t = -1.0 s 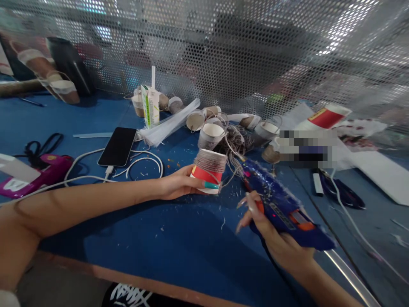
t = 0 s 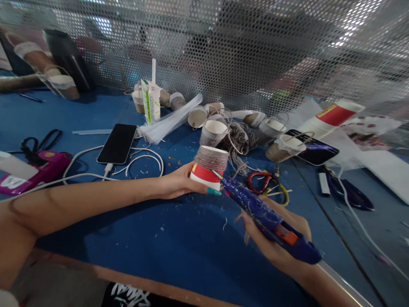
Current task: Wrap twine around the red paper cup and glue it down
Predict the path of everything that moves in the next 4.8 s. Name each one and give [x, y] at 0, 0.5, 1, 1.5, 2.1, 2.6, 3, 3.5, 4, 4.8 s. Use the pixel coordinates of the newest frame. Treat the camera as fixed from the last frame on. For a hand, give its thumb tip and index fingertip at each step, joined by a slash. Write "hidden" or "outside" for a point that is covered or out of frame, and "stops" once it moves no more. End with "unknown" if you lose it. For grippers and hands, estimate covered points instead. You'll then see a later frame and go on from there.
red paper cup wrapped in twine: [209, 168] [208, 168] [207, 167] [205, 167] [204, 166] [206, 164] [206, 163] [209, 164] [211, 166] [214, 175]
blue hot glue gun: [268, 218] [270, 220] [274, 219] [277, 219] [266, 206] [260, 183] [262, 188] stops
strand of twine: [233, 178] [233, 178] [233, 178] [233, 178] [233, 178] [233, 178] [233, 178] [238, 188] [239, 170] [237, 181]
left hand: [212, 193]/[215, 173] [210, 191]/[215, 173] [204, 188]/[216, 174] [192, 184]/[216, 171] [192, 184]/[216, 170] [198, 184]/[211, 171] [203, 182]/[213, 169] [202, 184]/[216, 173] [200, 182]/[217, 178] [200, 190]/[221, 184]
right hand: [241, 210]/[246, 216] [244, 210]/[250, 223] [246, 210]/[254, 224] [248, 209]/[256, 222] [246, 203]/[253, 213] [256, 192]/[268, 187] [244, 197]/[253, 187] [248, 194]/[252, 203] [259, 173]/[266, 174] [279, 189]/[260, 203]

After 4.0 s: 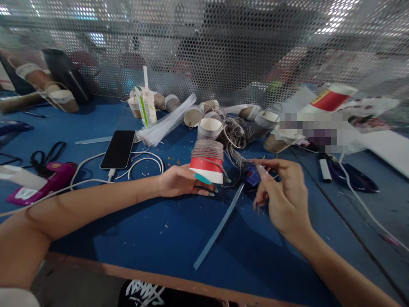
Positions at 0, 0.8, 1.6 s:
red paper cup wrapped in twine: [207, 162] [211, 170] [210, 170]
strand of twine: [235, 164] [233, 173] [233, 181]
left hand: [198, 178]/[214, 173] [198, 186]/[219, 179] [208, 193]/[220, 174]
right hand: [253, 165]/[262, 164] [272, 177]/[256, 192] [273, 178]/[255, 191]

